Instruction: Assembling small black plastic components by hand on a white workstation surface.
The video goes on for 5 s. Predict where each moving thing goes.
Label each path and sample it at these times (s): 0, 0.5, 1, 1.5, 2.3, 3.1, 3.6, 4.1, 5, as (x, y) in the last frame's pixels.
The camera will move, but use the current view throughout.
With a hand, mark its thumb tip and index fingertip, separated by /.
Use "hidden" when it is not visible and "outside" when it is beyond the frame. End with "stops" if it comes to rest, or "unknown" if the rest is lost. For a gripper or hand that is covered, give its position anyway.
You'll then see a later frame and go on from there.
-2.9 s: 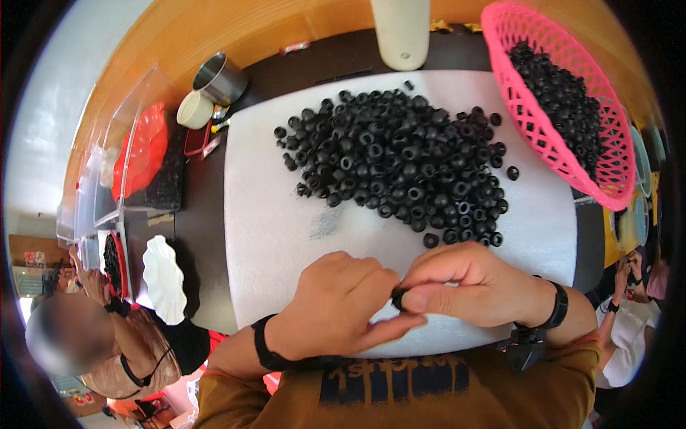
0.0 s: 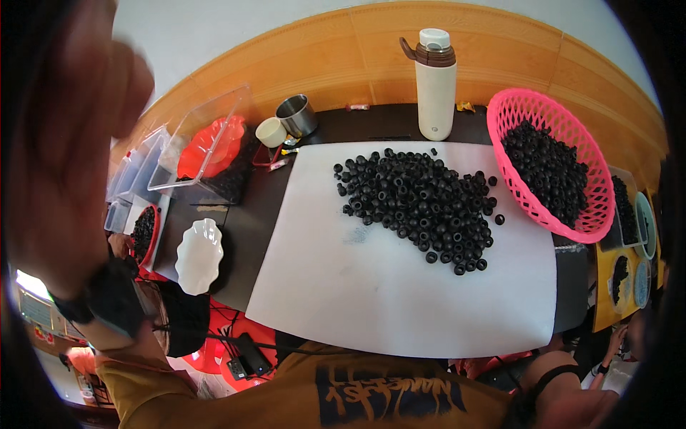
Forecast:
pile of black plastic components: (420, 204) (420, 204) (420, 204) (400, 192) (409, 198) (417, 198) (417, 196) (424, 197) (424, 197)
cluster of black plastic components: hidden hidden hidden hidden hidden hidden (347, 187) (344, 200) (332, 209)
handful of black plastic caps: hidden hidden hidden hidden (410, 237) (408, 252) (404, 253) (404, 264) (404, 285)

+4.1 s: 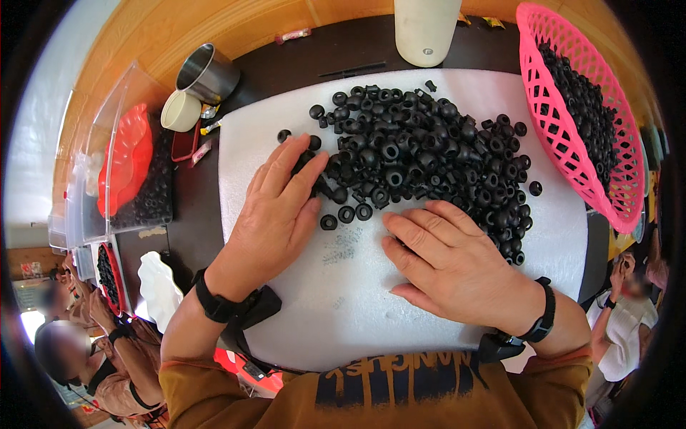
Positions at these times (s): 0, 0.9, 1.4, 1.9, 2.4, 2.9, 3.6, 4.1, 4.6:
cluster of black plastic components: (313, 188) (297, 203) (290, 209) (293, 216) (290, 224) (300, 222) (284, 214) stops
handful of black plastic caps: (421, 270) (423, 296) (421, 307) (419, 318) (426, 313) stops
left hand: (310, 204)/(320, 158) (308, 248)/(332, 209) (309, 255)/(323, 216) (301, 185)/(305, 145) (277, 176)/(273, 129) (300, 225)/(302, 179) (353, 245)/(354, 241) (347, 237)/(351, 233) (350, 291)/(356, 280)
right hand: (404, 290)/(392, 246) (423, 293)/(425, 274) (410, 306)/(405, 280) (416, 312)/(421, 295) (417, 308)/(422, 296) (406, 305)/(396, 265) (418, 288)/(419, 274) (426, 265)/(429, 257) (439, 319)/(430, 305)

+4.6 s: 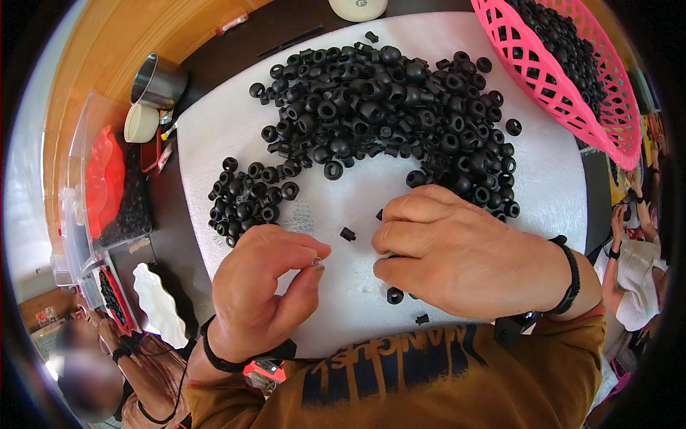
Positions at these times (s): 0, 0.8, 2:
black plastic cap: hidden (382, 255) (382, 228)
tiny metal piece: (317, 262) (350, 261) (372, 230)
left hand: (312, 269)/(309, 257) (325, 265)/(334, 249) (359, 241)/(363, 222)
right hand: (419, 289)/(406, 274) (396, 264)/(386, 250) (400, 215)/(368, 202)

